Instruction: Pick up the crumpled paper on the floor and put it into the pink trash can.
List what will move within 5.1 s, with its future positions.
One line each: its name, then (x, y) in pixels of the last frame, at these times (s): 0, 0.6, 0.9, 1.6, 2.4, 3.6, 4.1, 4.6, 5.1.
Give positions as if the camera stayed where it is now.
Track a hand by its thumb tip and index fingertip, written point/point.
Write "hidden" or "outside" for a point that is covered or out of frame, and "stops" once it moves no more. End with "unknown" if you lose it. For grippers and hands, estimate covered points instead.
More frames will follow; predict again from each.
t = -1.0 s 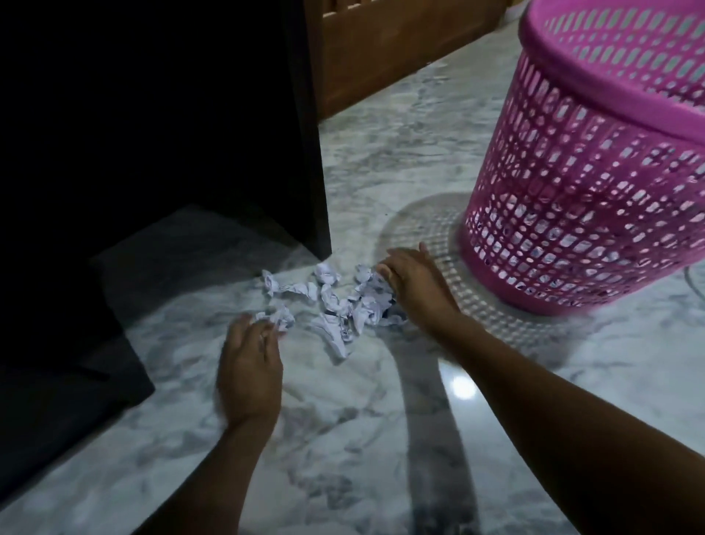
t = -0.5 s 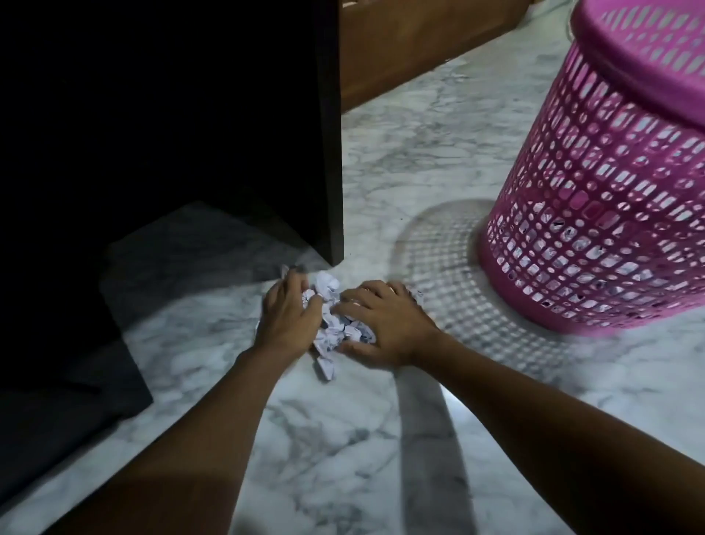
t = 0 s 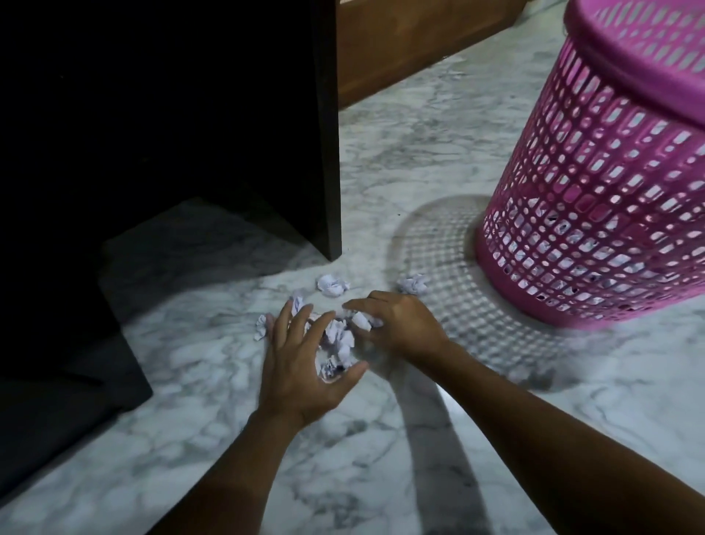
pink perforated trash can: (606, 176) (606, 176) (606, 176) (606, 176) (606, 176) (606, 176) (606, 176) (606, 176) (593, 198)
bunch of crumpled white paper: (334, 347) (355, 356) (354, 358) (286, 332) (386, 332) (322, 298) outside outside hidden
bunch of crumpled white paper: (365, 320) (406, 294) (407, 294) (320, 287) (461, 269) (395, 286) outside outside hidden
left hand: (361, 359)/(332, 316) (381, 368)/(366, 338) (358, 349)/(353, 363) (281, 323)/(274, 323) (395, 334)/(389, 331) (341, 304)/(319, 314) outside outside (587, 80)/(580, 72)
right hand: (353, 321)/(346, 304) (393, 293)/(398, 281) (387, 305)/(394, 283) (315, 292)/(314, 293) (440, 270)/(453, 284) (384, 302)/(387, 310) outside outside outside

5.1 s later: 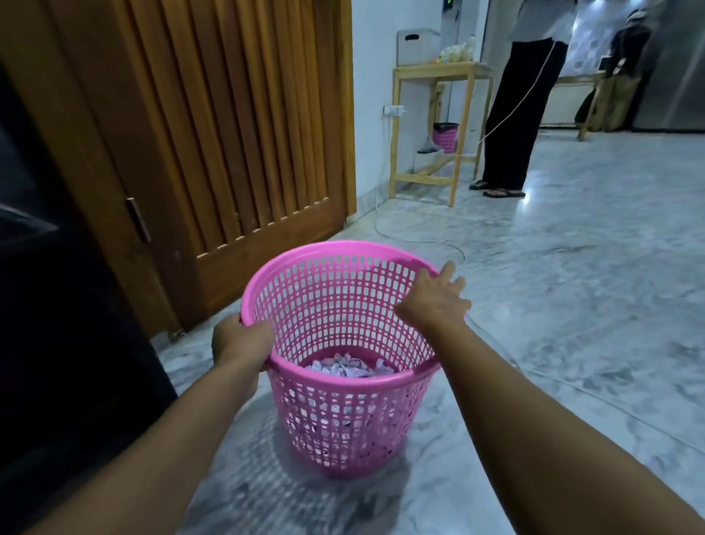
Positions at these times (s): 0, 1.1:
pink perforated trash can: (344, 359) outside
left hand: (266, 326)/(270, 318) outside
right hand: (401, 309)/(424, 276) (129, 396)/(170, 376)

